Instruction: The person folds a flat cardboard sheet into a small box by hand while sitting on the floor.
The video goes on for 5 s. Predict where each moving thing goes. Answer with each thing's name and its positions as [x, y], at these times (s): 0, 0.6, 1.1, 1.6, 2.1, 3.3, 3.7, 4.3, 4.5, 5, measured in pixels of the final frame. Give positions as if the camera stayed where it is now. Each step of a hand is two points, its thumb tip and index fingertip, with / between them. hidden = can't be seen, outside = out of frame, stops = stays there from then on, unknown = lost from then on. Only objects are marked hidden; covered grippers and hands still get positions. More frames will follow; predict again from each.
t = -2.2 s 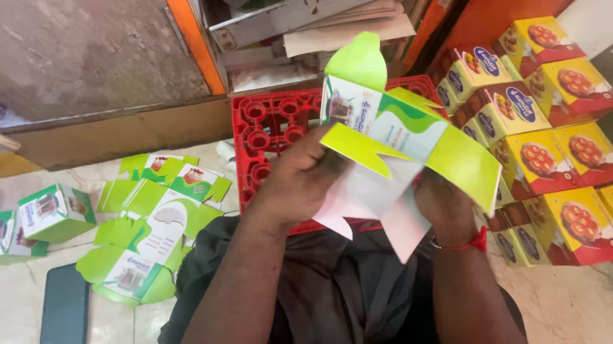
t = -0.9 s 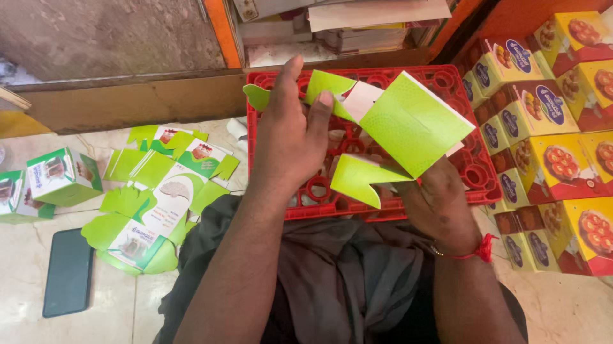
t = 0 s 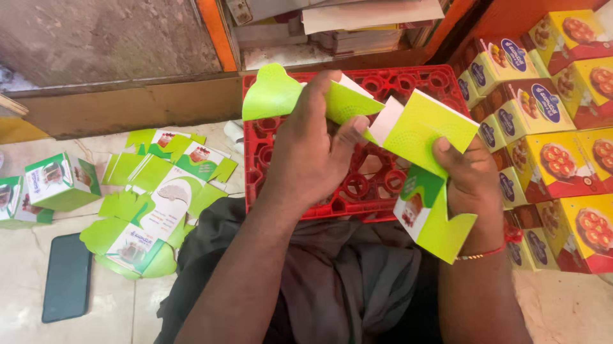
green and white cardboard box: [388, 134] [382, 130] [389, 125] [401, 132] [393, 141] [383, 172] [391, 179] [372, 188] [369, 197] [358, 203]
left hand: [361, 119]/[333, 77] [392, 169]/[400, 148] [408, 164]/[410, 135] [417, 175]/[423, 141] [404, 185]/[404, 157] [404, 232]/[408, 174] [412, 183]/[403, 116] [372, 134]/[359, 120] [382, 144]/[374, 135] [370, 152]/[366, 145]
right hand: [440, 138]/[431, 114] [411, 153]/[412, 147] [456, 146]/[463, 142] [448, 166]/[455, 157] [423, 175]/[433, 167] [405, 164]/[418, 151] [445, 140]/[463, 133] [426, 158]/[424, 151] [411, 163]/[413, 162] [390, 180]/[394, 174]

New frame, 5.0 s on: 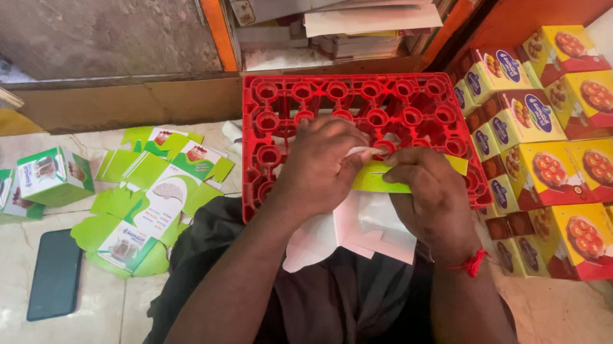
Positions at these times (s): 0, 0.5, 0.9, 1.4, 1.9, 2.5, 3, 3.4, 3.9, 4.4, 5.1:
green and white cardboard box: [359, 205] [345, 222] [339, 225] [331, 224] [324, 230] [323, 228] [327, 236] [330, 242] [327, 245] [328, 245] [330, 121]
left hand: [372, 154]/[368, 148] [342, 195]/[346, 185] [340, 202]/[342, 197] [321, 184]/[313, 172] [331, 190]/[332, 184] [327, 189]/[326, 184] [336, 206]/[337, 200] [331, 206]/[338, 201] [331, 198]/[335, 193] [345, 201]/[333, 191] [341, 177]/[344, 166]
right hand: [391, 183]/[395, 177] [363, 186]/[376, 184] [362, 189]/[374, 184] [351, 189]/[356, 186] [353, 196]/[358, 187] [344, 211]/[344, 202] [359, 206]/[361, 193] [365, 206]/[363, 191] [353, 214]/[351, 203] [354, 195]/[355, 187] [372, 195]/[400, 148]

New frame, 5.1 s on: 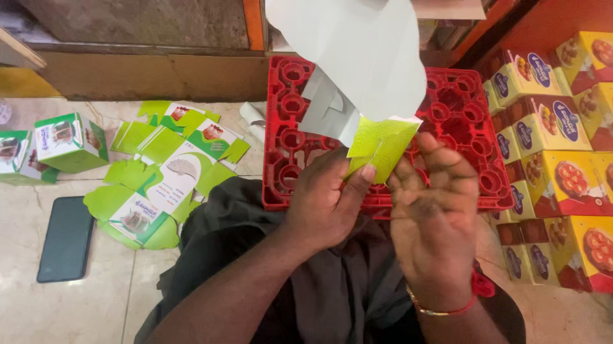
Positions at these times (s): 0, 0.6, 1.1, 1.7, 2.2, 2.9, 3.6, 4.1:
green and white cardboard box: [369, 110] [428, 111] [430, 111] [423, 117] [418, 123] [409, 118] [416, 125] [390, 127]
left hand: [375, 169]/[377, 159] [400, 209]/[385, 142] [383, 179]/[383, 166] [378, 193]/[378, 183] [374, 192]/[376, 184] [373, 187]/[379, 175] [378, 189]/[382, 179] [363, 188]/[363, 180]
right hand: [406, 190]/[440, 144] [427, 162]/[437, 124] [453, 139]/[445, 117] [410, 158]/[426, 137] [407, 157]/[412, 138] [398, 165]/[414, 140] [408, 178]/[408, 150] [389, 170]/[383, 160]

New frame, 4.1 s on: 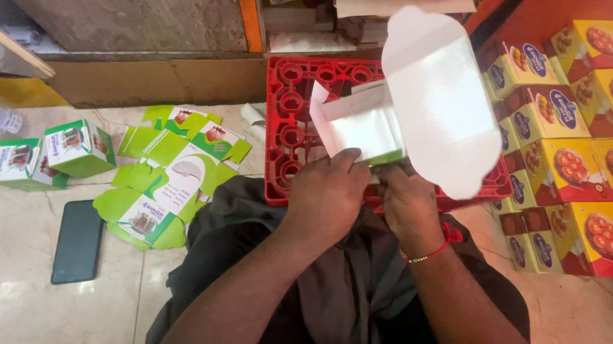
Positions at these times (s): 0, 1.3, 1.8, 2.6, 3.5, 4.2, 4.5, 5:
green and white cardboard box: [383, 122] [376, 117] [372, 114] [381, 118] [423, 108] [390, 154] [362, 136] [363, 128]
left hand: [358, 182]/[358, 175] [360, 165]/[350, 145] [360, 157]/[347, 139] [357, 170]/[352, 164] [347, 153]/[323, 127] [365, 192]/[358, 128] [344, 159]/[344, 136] [347, 158]/[337, 141]
right hand: [385, 165]/[379, 156] [386, 164]/[366, 165] [385, 160]/[375, 155] [382, 172]/[376, 166] [453, 133]/[417, 115] [458, 120]/[407, 118] [402, 172]/[398, 146] [376, 171]/[386, 158]

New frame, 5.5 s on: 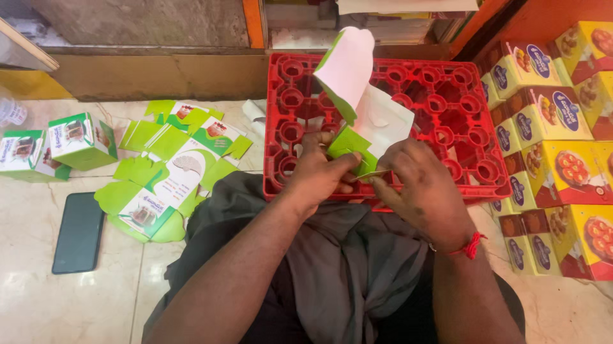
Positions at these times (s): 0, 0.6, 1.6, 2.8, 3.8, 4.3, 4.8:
green and white cardboard box: [369, 129] [364, 129] [360, 124] [362, 123] [356, 118] [367, 118] [369, 121]
left hand: [358, 155]/[336, 137] [358, 162]/[338, 137] [357, 149]/[345, 128] [355, 154]/[360, 144] [354, 148]/[356, 141] [362, 157]/[363, 156] [364, 161]/[364, 158]
right hand: [375, 182]/[384, 164] [374, 185]/[384, 167] [366, 180]/[376, 164] [382, 152]/[391, 150] [375, 167]/[380, 162] [382, 153]/[395, 154] [377, 161]/[385, 158]

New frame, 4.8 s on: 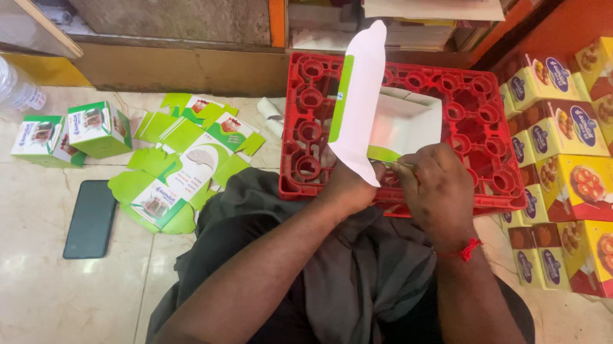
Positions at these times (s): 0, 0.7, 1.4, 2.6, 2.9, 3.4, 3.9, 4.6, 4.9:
green and white cardboard box: [391, 126] [397, 131] [393, 138] [390, 137] [402, 135] [413, 131] [387, 137] [421, 160] [387, 173]
left hand: [383, 166]/[382, 163] [384, 167]/[380, 152] [409, 176]/[368, 108] [401, 161]/[349, 110] [392, 156]/[372, 111] [393, 166]/[396, 122] [362, 136]/[349, 113] [374, 165]/[388, 129] [381, 163]/[373, 122]
right hand: [398, 167]/[406, 165] [409, 163]/[414, 159] [399, 189]/[397, 170] [387, 160]/[415, 131] [399, 166]/[428, 129] [411, 171]/[443, 129] [400, 181]/[419, 144] [421, 175]/[457, 128] [382, 214]/[419, 154]

